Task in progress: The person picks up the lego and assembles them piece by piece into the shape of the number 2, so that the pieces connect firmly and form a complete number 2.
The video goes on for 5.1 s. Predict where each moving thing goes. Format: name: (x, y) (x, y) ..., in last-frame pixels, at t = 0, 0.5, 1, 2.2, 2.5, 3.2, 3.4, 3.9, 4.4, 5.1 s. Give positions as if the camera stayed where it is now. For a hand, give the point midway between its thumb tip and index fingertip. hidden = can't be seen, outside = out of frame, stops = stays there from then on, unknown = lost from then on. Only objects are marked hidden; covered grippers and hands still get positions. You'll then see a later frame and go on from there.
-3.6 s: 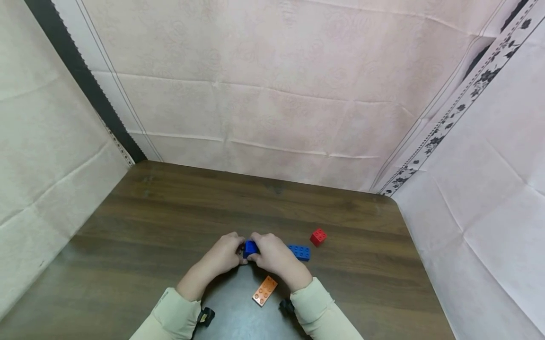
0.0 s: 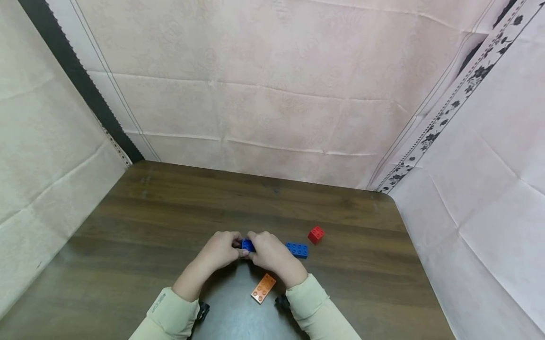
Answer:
long blue rectangular brick: (297, 250) (297, 250) (297, 250) (297, 250) (297, 250) (292, 248) (290, 248) (287, 246) (282, 245) (277, 245)
right hand: (245, 251) (245, 250) (245, 251) (263, 242) (282, 241) (287, 250) (285, 250) (282, 248) (277, 247) (270, 247)

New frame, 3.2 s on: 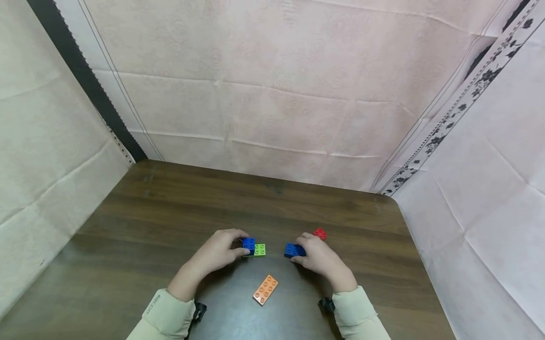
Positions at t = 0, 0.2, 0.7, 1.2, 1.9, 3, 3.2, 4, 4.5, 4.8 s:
long blue rectangular brick: (295, 250) (293, 250) (290, 248) (286, 247) (280, 246) (267, 243) (264, 243) (262, 242) stops
right hand: (290, 252) (287, 251) (284, 249) (279, 248) (272, 249) (260, 245) (257, 245) stops

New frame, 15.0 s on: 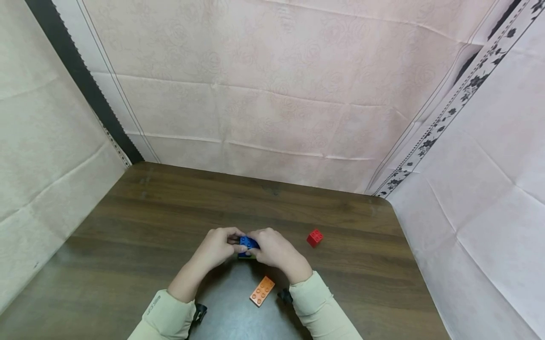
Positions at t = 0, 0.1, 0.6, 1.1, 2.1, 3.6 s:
right hand: (244, 245) (244, 245) (244, 245) (244, 245) (244, 245) (288, 233)

